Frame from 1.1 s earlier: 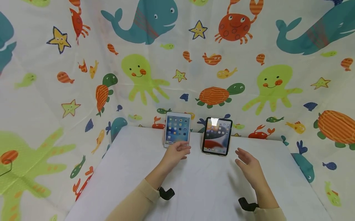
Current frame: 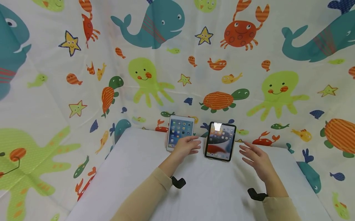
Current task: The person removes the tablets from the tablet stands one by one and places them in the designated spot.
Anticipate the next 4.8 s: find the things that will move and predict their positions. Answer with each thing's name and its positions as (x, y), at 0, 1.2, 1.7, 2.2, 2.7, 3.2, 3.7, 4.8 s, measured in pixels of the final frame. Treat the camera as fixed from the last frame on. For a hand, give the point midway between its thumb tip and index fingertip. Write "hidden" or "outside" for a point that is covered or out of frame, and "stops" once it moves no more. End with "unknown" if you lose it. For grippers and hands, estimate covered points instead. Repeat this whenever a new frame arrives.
left hand: (196, 140) (199, 137) (202, 133) (204, 129) (206, 127) (207, 125) stops
right hand: (242, 145) (239, 138) (238, 136) (237, 134) (237, 130) (235, 128) stops

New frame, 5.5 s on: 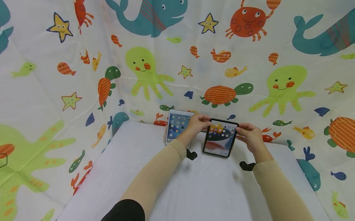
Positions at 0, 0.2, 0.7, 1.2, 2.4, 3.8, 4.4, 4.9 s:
black tablet: (220, 138) (220, 138) (221, 142) (221, 149) (223, 169) (221, 187) stops
left hand: (209, 121) (209, 121) (209, 123) (209, 129) (208, 147) (207, 164) (207, 166) (205, 167)
right hand: (234, 126) (234, 126) (235, 129) (234, 134) (233, 151) (232, 169) (232, 172) (233, 172)

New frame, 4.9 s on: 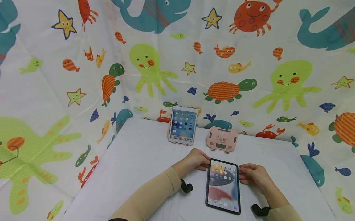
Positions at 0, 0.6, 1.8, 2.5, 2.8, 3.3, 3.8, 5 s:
left hand: (208, 163) (206, 163) (206, 162) (200, 156) (194, 150) (184, 144) (175, 138) (159, 126)
right hand: (237, 168) (239, 168) (242, 166) (242, 158) (239, 153) (234, 145) (225, 139) (213, 128)

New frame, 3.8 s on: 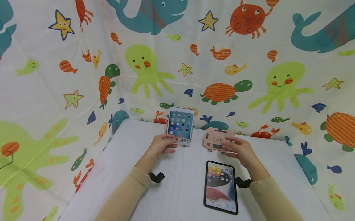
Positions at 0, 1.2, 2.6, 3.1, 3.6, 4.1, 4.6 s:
left hand: (172, 139) (156, 128) (159, 116) (161, 113) (163, 112) stops
right hand: (222, 139) (210, 129) (196, 120) (195, 118) (195, 116) stops

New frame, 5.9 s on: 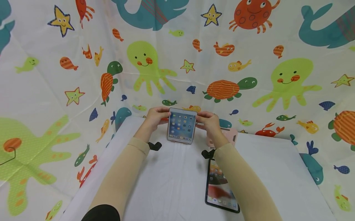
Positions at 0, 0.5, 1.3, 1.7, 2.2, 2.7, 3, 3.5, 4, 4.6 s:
white tablet: (182, 126) (182, 128) (181, 138) (180, 143) (178, 151) (174, 159) (173, 162) (172, 165) (171, 167) (171, 169)
left hand: (168, 111) (167, 112) (168, 119) (168, 124) (166, 132) (163, 140) (162, 142) (161, 146) (161, 149) (160, 150)
right hand: (193, 115) (193, 115) (193, 121) (193, 127) (191, 135) (187, 143) (186, 146) (185, 150) stops

